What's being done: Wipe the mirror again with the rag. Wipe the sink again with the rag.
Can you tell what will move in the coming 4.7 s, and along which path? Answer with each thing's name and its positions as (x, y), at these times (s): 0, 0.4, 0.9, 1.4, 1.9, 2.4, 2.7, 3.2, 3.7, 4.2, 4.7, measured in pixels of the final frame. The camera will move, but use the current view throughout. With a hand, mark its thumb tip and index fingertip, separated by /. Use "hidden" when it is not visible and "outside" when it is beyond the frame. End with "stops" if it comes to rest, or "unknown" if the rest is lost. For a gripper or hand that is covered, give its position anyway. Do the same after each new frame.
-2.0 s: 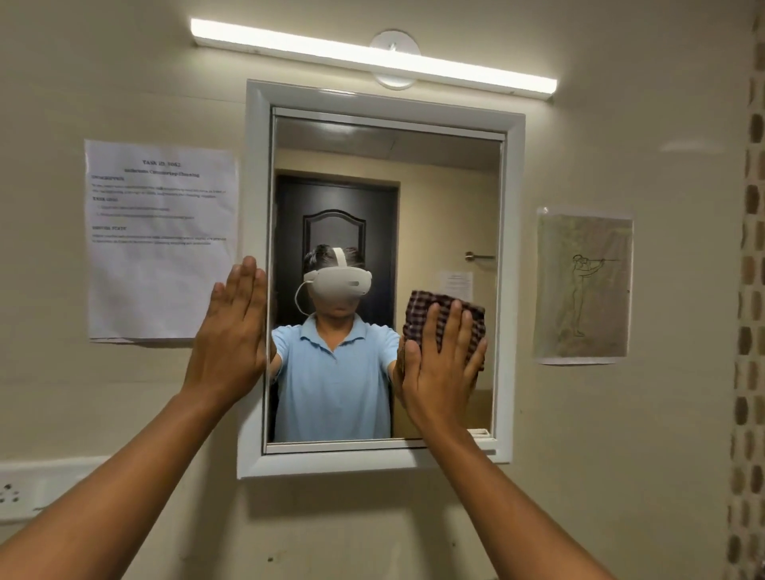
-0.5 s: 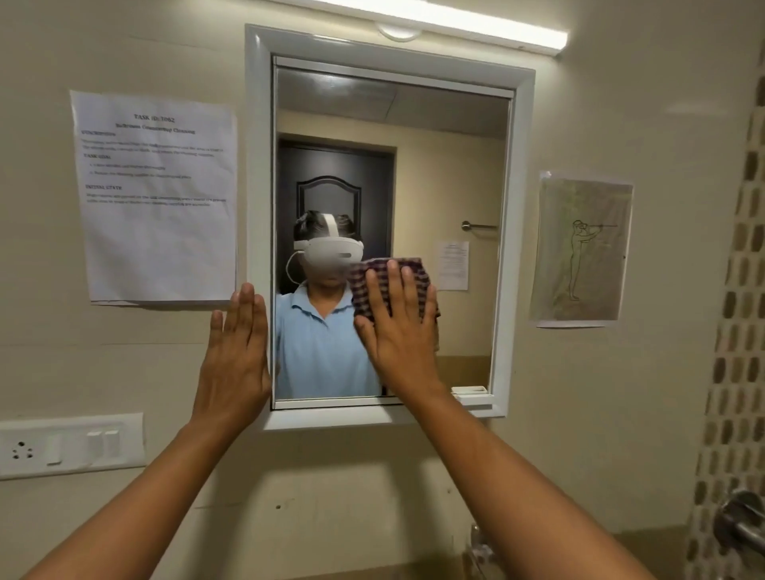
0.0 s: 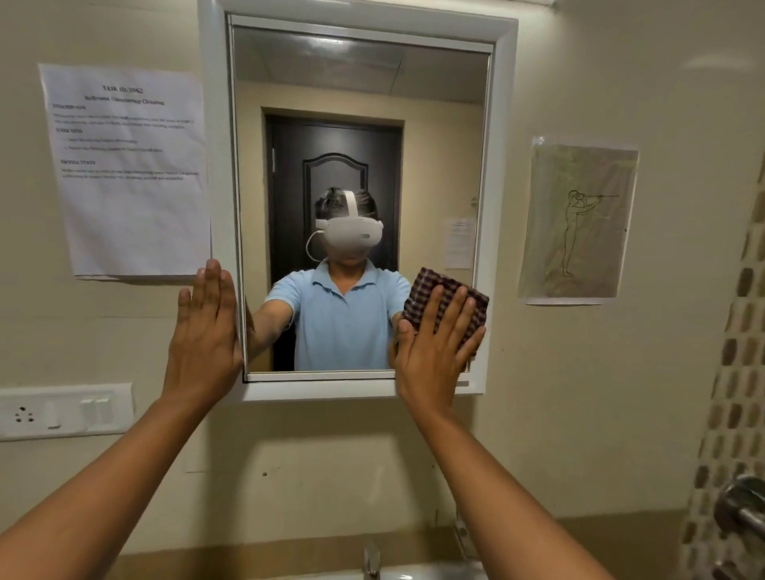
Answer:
dark checkered rag: (445, 310) (348, 315) (264, 371) (350, 382) (462, 410) outside outside outside outside outside outside
left hand: (236, 324)/(223, 271) (231, 329)/(222, 276) (215, 361)/(214, 313) (214, 407)/(219, 336) (313, 413)/(312, 356) (393, 564)/(381, 516) outside outside outside outside outside
right hand: (410, 319)/(446, 292) (309, 333)/(342, 293) (249, 398)/(241, 357) (374, 409)/(337, 375) (491, 463)/(458, 399) (479, 553)/(448, 555) outside outside outside outside outside/(450, 571)

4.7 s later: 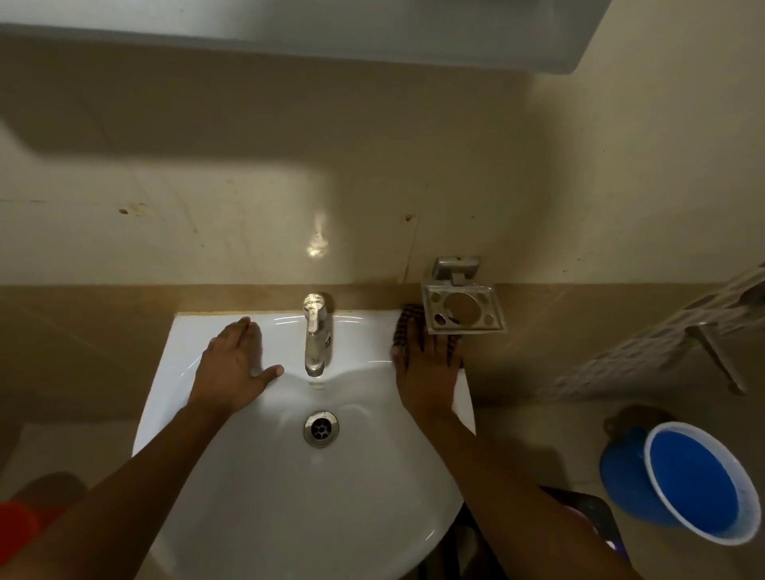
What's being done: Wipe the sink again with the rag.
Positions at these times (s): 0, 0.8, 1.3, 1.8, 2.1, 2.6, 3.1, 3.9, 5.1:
dark checkered rag: (421, 331) (360, 354) (277, 343) (281, 345) (240, 334) (226, 333) (162, 391) outside outside
left hand: (280, 369)/(250, 327) (258, 370)/(234, 330) (218, 376)/(204, 333) (214, 375)/(203, 333) (185, 386)/(174, 343) (157, 403)/(154, 364) (84, 432)/(110, 398) (157, 555)/(170, 521) (152, 559)/(165, 524)
right hand: (401, 346)/(415, 321) (336, 375)/(342, 350) (248, 367)/(264, 347) (255, 365)/(271, 334) (205, 348)/(230, 322) (193, 348)/(213, 321) (123, 426)/(138, 388) outside/(253, 561) outside/(351, 557)

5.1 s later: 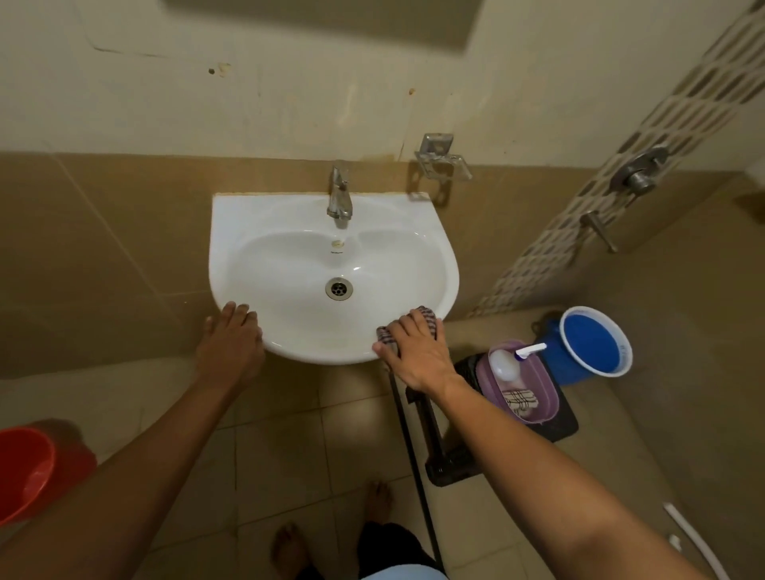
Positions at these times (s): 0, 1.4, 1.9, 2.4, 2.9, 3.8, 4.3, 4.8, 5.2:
dark checkered rag: (408, 328) (406, 224) (406, 307) (357, 319) (387, 267) (267, 249) (347, 276) (341, 305) (265, 316)
left hand: (252, 337)/(250, 324) (257, 315)/(239, 276) (252, 290)/(241, 254) (255, 282)/(249, 245) (263, 274)/(248, 246) (242, 261)/(243, 237) (241, 266)/(243, 240) (239, 275)/(244, 241) (240, 268)/(244, 238)
right hand: (380, 340)/(390, 328) (399, 258)/(389, 222) (379, 312)/(390, 322) (350, 330)/(343, 316) (389, 264)/(390, 261) (255, 255)/(274, 250) (354, 291)/(335, 278) (334, 319)/(331, 305) (274, 314)/(259, 311)

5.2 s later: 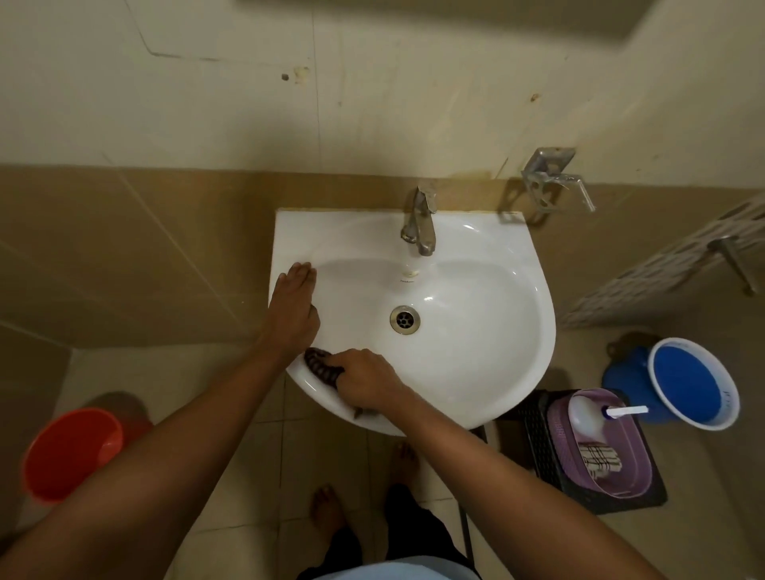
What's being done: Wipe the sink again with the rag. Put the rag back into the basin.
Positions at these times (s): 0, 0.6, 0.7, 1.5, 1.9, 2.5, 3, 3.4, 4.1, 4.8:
dark checkered rag: (326, 368) (384, 316) (388, 313) (544, 356) (663, 378) (717, 383) (689, 430) (665, 460) (612, 462) (599, 461)
left hand: (302, 304)/(308, 267) (362, 293)/(390, 297) (385, 304)/(395, 294) (531, 366)/(534, 330) (618, 371)/(662, 359) (707, 404)/(693, 380) (686, 447)/(679, 427) (651, 467)/(646, 448) (595, 469)/(590, 463) (591, 457)/(582, 452)
right hand: (337, 369)/(320, 359) (389, 306)/(381, 288) (403, 302)/(393, 289) (555, 371)/(560, 338) (680, 373)/(698, 369) (744, 382)/(747, 353) (712, 448)/(709, 432) (701, 479)/(688, 469) (638, 458)/(634, 464) (611, 464)/(611, 460)

